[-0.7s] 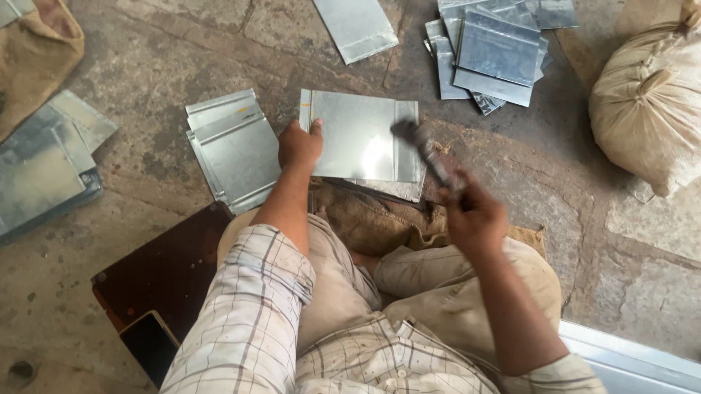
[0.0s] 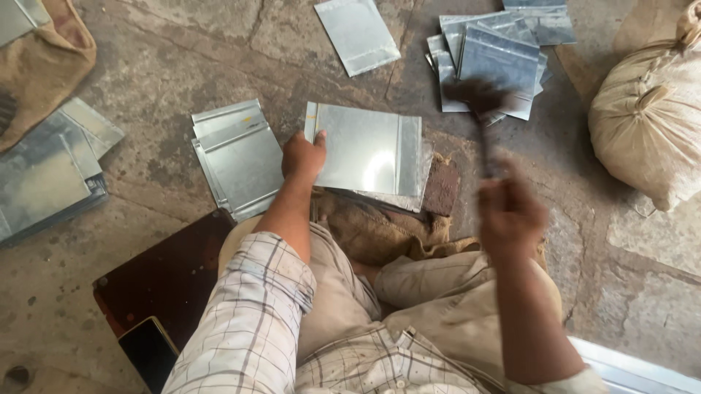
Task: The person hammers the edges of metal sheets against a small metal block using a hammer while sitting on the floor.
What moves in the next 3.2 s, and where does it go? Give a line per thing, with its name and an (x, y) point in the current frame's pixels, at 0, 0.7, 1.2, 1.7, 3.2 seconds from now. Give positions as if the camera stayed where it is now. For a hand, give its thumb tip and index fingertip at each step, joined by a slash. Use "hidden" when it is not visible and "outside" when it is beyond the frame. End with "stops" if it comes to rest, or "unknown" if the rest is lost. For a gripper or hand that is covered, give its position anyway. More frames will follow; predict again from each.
hammer: (482, 118) (644, 72) (448, 147) (416, 176) (481, 111)
right hand: (492, 188)/(494, 178) (585, 199)/(596, 166) (458, 198)/(461, 198) (436, 206)/(439, 191) (491, 176)/(507, 154)

